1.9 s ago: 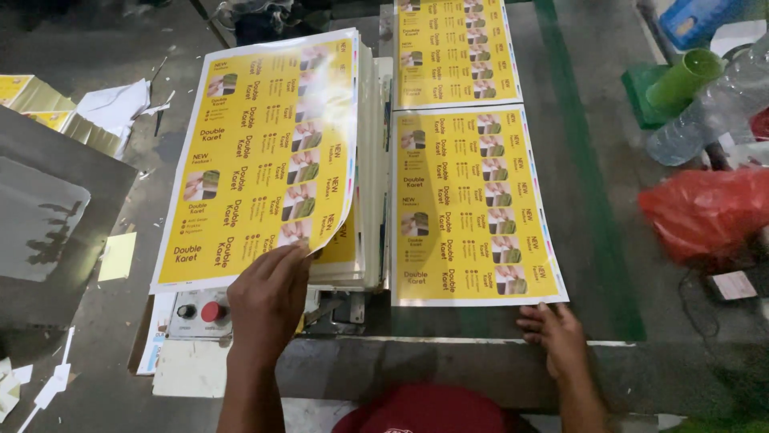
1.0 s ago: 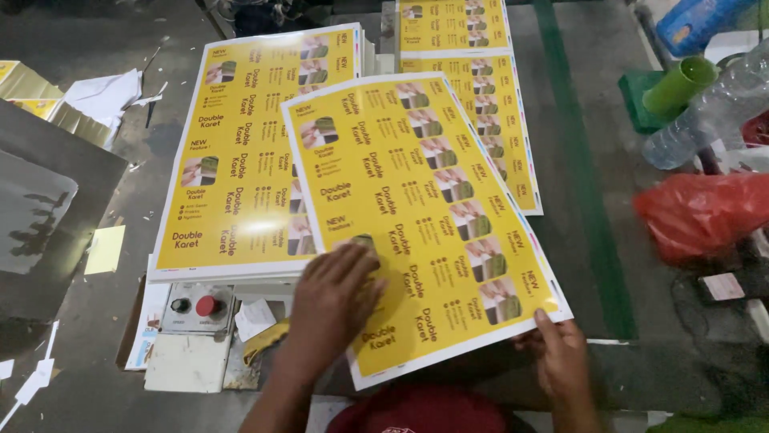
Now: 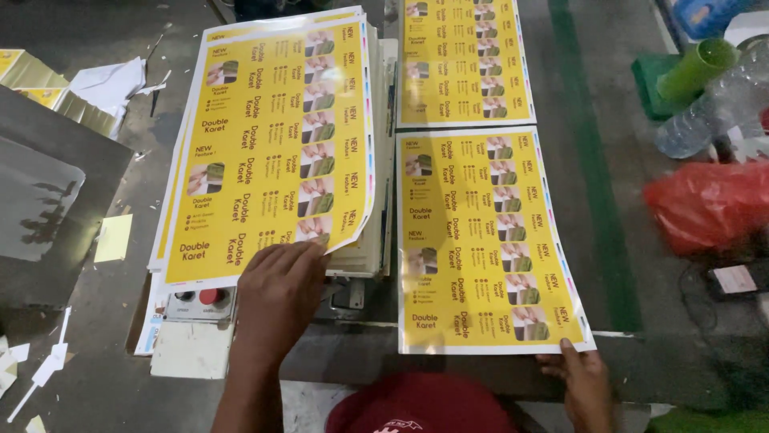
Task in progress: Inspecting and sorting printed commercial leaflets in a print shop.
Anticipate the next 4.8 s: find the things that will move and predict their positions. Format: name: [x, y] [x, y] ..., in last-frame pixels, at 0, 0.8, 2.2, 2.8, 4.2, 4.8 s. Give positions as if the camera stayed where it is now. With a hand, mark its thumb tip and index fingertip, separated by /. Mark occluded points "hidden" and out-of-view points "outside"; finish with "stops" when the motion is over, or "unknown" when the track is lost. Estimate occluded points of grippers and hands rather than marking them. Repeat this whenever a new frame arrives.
yellow printed sheet: [487, 236] [442, 39] [442, 39] [442, 39] [442, 39] hidden
yellow printed sheet: [274, 147] [317, 189] [488, 246] [471, 191] [465, 70] [465, 70]
yellow printed sheet: hidden [186, 153] [256, 136] [262, 161] [492, 223] [484, 232]
yellow printed sheet: hidden hidden hidden [169, 150] [169, 150] [292, 148]
left hand: [321, 257]/[319, 246] [411, 298]/[410, 286] [303, 241]/[301, 230] [330, 271]/[327, 256] [335, 264]/[317, 236] [301, 259]/[301, 252]
right hand: [568, 344]/[562, 344] [507, 314]/[503, 293] [572, 348]/[567, 348] [544, 300]/[549, 289] [575, 348]/[569, 344] [541, 361]/[537, 351]

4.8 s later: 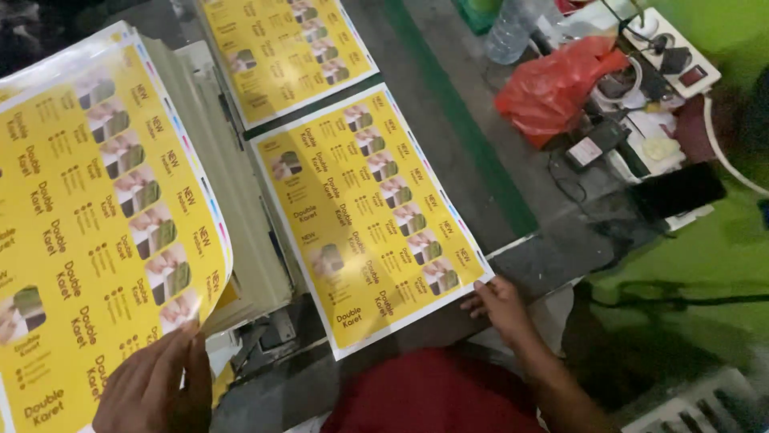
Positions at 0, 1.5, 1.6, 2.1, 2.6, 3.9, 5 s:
yellow printed sheet: [367, 214] [261, 74] [261, 74] [261, 74] [261, 74] [261, 74] hidden
yellow printed sheet: [102, 235] [225, 231] [257, 230] [364, 201] [328, 190] [119, 63] [119, 63]
yellow printed sheet: hidden outside outside outside outside [340, 206] [326, 190]
yellow printed sheet: hidden hidden hidden hidden hidden [42, 234] [23, 248]
left hand: [191, 340]/[186, 333] [348, 311]/[322, 282] [289, 304]/[263, 276] [241, 324]/[194, 298] [197, 335]/[183, 315] [236, 314]/[182, 294] [174, 337]/[162, 322]
right hand: [477, 286]/[471, 279] [425, 249]/[418, 243] [447, 242]/[441, 232] [487, 253]/[482, 251] [449, 234]/[447, 234] [475, 249]/[471, 249] [450, 230]/[446, 233]

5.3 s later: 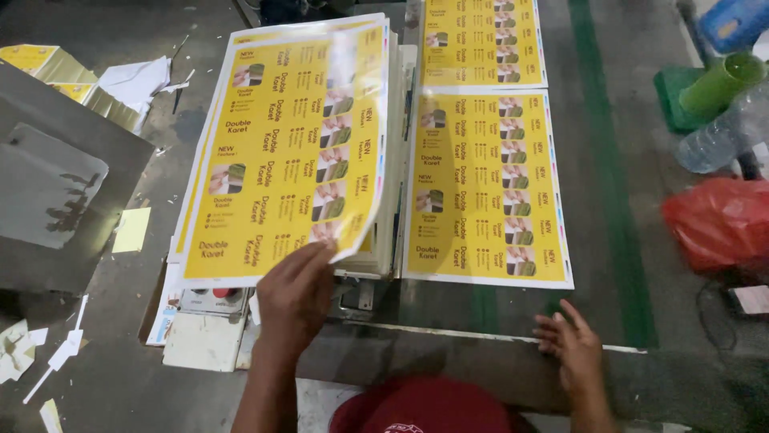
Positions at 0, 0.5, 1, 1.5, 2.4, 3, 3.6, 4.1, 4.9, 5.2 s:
yellow printed sheet: [291, 150] [404, 201] [488, 233] [508, 248] [457, 66] stops
yellow printed sheet: [198, 162] [198, 162] [198, 162] [287, 147] [314, 180] [431, 204] [503, 241] [485, 240] [461, 71] [461, 71]
yellow printed sheet: hidden hidden hidden hidden [271, 140] [271, 140] [271, 140] [284, 152] [334, 184] [378, 201]
left hand: [332, 262]/[333, 250] [489, 341]/[484, 307] [360, 268]/[326, 224] [324, 250]/[322, 233] [373, 292]/[375, 274] [418, 296]/[412, 266] [346, 268]/[338, 236] [340, 262]/[338, 247] [420, 305]/[421, 291] [486, 345]/[480, 310]
right hand: [559, 315]/[563, 302] [507, 309]/[498, 299] [584, 342]/[577, 337] [590, 359]/[585, 353] [550, 317]/[557, 301] [535, 314]/[531, 300] [590, 354]/[587, 355] [568, 355]/[564, 358] [523, 323]/[522, 300] [499, 314]/[489, 301]

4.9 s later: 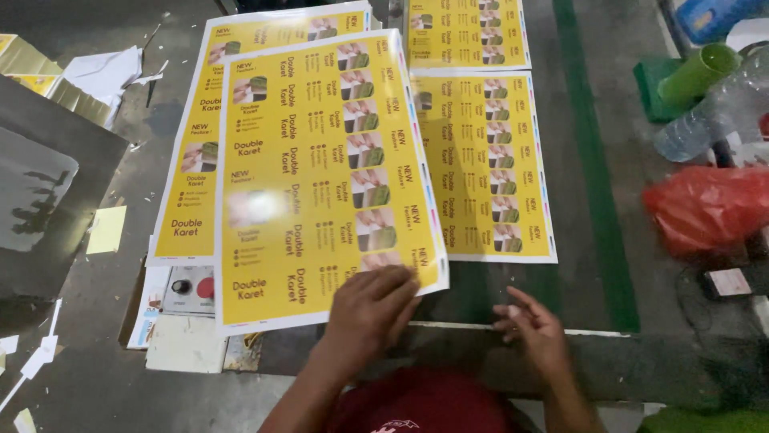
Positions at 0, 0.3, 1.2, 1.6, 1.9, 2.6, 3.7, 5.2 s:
yellow printed sheet: [327, 178] [369, 195] [494, 231] [481, 227] [466, 187] [457, 6] stops
yellow printed sheet: [196, 144] [196, 144] [196, 144] [264, 134] [262, 127] [380, 161] [494, 221] outside
yellow printed sheet: hidden hidden hidden hidden hidden [209, 129] [271, 131] [366, 170]
left hand: [413, 300]/[414, 285] [479, 337]/[473, 302] [338, 270]/[325, 232] [321, 261]/[321, 247] [310, 263]/[314, 241] [427, 310]/[430, 282] [303, 240]/[304, 224] [471, 339]/[473, 305]
right hand: [513, 313]/[511, 291] [489, 305]/[480, 292] [588, 344]/[583, 342] [572, 340]/[566, 339] [539, 288]/[535, 283] [444, 330]/[437, 307] [584, 340]/[577, 338] [495, 294]/[488, 279]

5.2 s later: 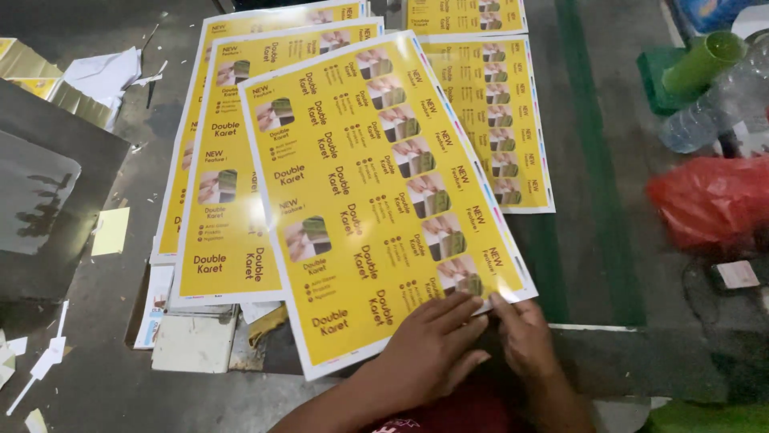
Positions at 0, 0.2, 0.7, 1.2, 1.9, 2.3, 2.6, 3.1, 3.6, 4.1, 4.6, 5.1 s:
yellow printed sheet: [379, 198] [419, 189] [505, 215] [507, 222] [480, 165] [525, 25] stops
yellow printed sheet: [234, 174] [234, 174] [234, 174] [297, 150] [282, 162] [298, 171] [394, 195] [503, 212] [497, 232] [483, 181] [484, 50] [484, 50]
yellow printed sheet: [180, 156] [180, 156] [180, 156] [180, 156] [180, 156] [180, 156] [180, 156] [180, 156] [180, 156] [273, 136] [365, 201] [439, 213]
left hand: [480, 355]/[481, 320] [439, 334]/[440, 301] [346, 300]/[330, 252] [323, 269]/[325, 250] [324, 273]/[324, 254] [332, 270]/[329, 258] [459, 299]/[459, 277] [364, 280]/[334, 232] [332, 264]/[327, 246] [304, 242]/[303, 233] [444, 302]/[448, 280] [393, 285]/[391, 256]
right hand: [500, 301]/[492, 285] [542, 301]/[538, 288] [585, 336]/[583, 330] [580, 345]/[576, 334] [528, 246]/[524, 241] [505, 271]/[504, 255] [470, 296]/[465, 273] [563, 316]/[557, 306] [552, 337]/[544, 334] [527, 271]/[521, 267] [468, 308]/[459, 285] [531, 308]/[521, 296]

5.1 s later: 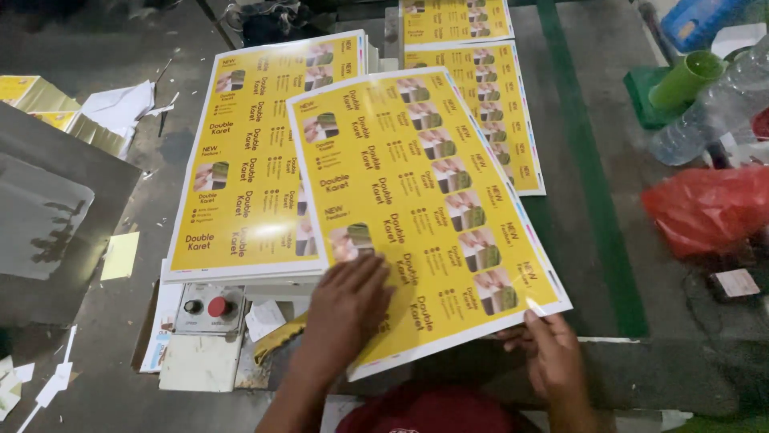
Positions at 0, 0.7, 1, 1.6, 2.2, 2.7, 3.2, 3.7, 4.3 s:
yellow printed sheet: [421, 216] [493, 246] [481, 228] [459, 69] stops
yellow printed sheet: [246, 156] [246, 156] [285, 145] [274, 162] [383, 214] [481, 240] [493, 246] [473, 193] [483, 144]
yellow printed sheet: hidden hidden hidden [187, 180] [187, 180] [187, 180] [281, 148] [276, 150] [346, 192]
left hand: [390, 294]/[387, 266] [325, 274]/[324, 255] [318, 261]/[315, 254] [320, 262]/[321, 255] [446, 324]/[447, 295] [352, 280]/[324, 247] [318, 256]/[316, 258] [321, 261]/[321, 257] [425, 300]/[428, 285]
right hand: [531, 318]/[521, 306] [576, 359]/[568, 355] [547, 341]/[541, 335] [530, 304]/[529, 289] [516, 305]/[507, 293] [590, 347]/[583, 342] [581, 358]/[577, 350] [545, 280]/[544, 274] [480, 313]/[471, 294]

